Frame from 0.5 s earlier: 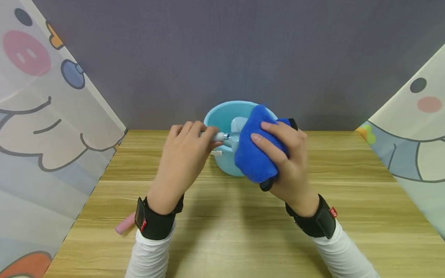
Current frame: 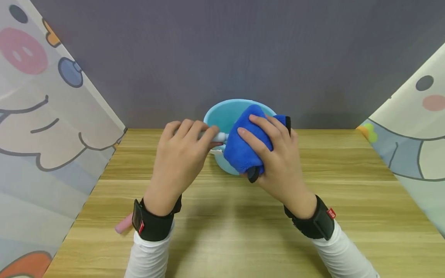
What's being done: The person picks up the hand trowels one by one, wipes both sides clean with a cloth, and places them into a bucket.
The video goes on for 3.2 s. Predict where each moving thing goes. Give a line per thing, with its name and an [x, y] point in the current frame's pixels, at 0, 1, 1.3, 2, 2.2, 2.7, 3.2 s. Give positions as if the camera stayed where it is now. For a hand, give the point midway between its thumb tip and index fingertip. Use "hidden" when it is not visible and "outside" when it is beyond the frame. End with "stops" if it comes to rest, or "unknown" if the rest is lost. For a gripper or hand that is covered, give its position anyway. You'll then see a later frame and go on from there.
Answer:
blue cloth with black trim: [250, 142] [260, 136] [264, 132] [268, 128] [270, 126] [283, 122] hidden
left hand: [216, 134] [212, 132] [211, 130] [207, 129] stops
right hand: [237, 151] [249, 140] [252, 136] [259, 131] [262, 128] [274, 121] unknown

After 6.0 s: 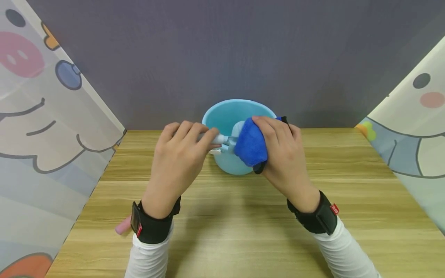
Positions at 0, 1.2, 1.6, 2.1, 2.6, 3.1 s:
light blue hand trowel: [230, 141] [228, 138] [227, 137] [233, 122] [240, 137] [242, 142]
blue cloth with black trim: [254, 143] [269, 137] [273, 134] [305, 119] [307, 119] hidden
left hand: [215, 136] [212, 135] [213, 134] [219, 128] [238, 137] unknown
right hand: [254, 136] [269, 127] [276, 120] [305, 109] [304, 110] unknown

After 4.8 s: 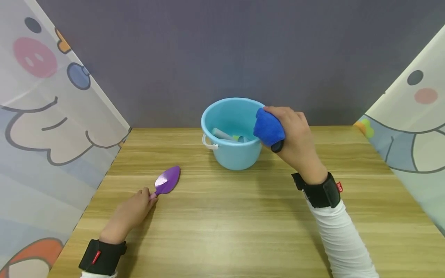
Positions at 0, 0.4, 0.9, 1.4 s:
purple hand trowel with pink handle: [157, 192] [157, 175] [171, 144] hidden
left hand: [146, 203] [148, 187] [161, 156] unknown

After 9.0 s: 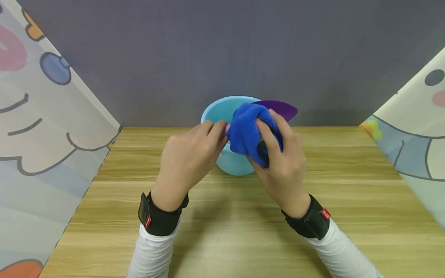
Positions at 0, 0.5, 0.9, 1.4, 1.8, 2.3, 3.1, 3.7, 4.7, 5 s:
purple hand trowel with pink handle: [268, 106] [235, 121] [237, 120] [235, 116] [234, 116] [234, 116] [228, 112] [230, 116] [235, 127] [271, 112]
blue cloth with black trim: [253, 132] [260, 131] [265, 131] [272, 125] [280, 122] [285, 121] [297, 117] [311, 117] [263, 142] [260, 143]
left hand: [222, 128] [222, 131] [222, 131] [216, 128] [218, 127] [217, 131] [208, 128] [214, 123] [227, 125] [228, 125]
right hand: [252, 135] [259, 132] [265, 131] [275, 121] [284, 116] [286, 116] [302, 111] [318, 108] [266, 140] [260, 146]

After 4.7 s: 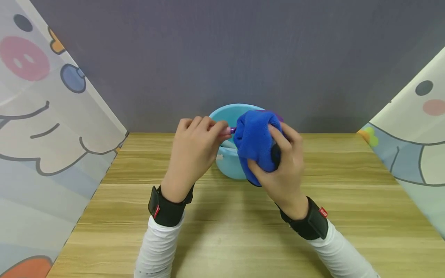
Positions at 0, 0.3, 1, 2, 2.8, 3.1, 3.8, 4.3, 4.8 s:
purple hand trowel with pink handle: [233, 130] [265, 116] [265, 116] [231, 130] [225, 123] [225, 124] [228, 127] [232, 137] [237, 141]
blue cloth with black trim: [257, 143] [254, 144] [255, 143] [257, 139] [276, 126] [279, 124] [295, 122] [258, 135] [266, 132]
left hand: [226, 129] [227, 129] [228, 129] [221, 127] [209, 123] [209, 124] [215, 130] [228, 136] [235, 141]
right hand: [260, 142] [254, 146] [255, 146] [258, 138] [283, 118] [286, 115] [313, 113] [237, 147] [248, 134]

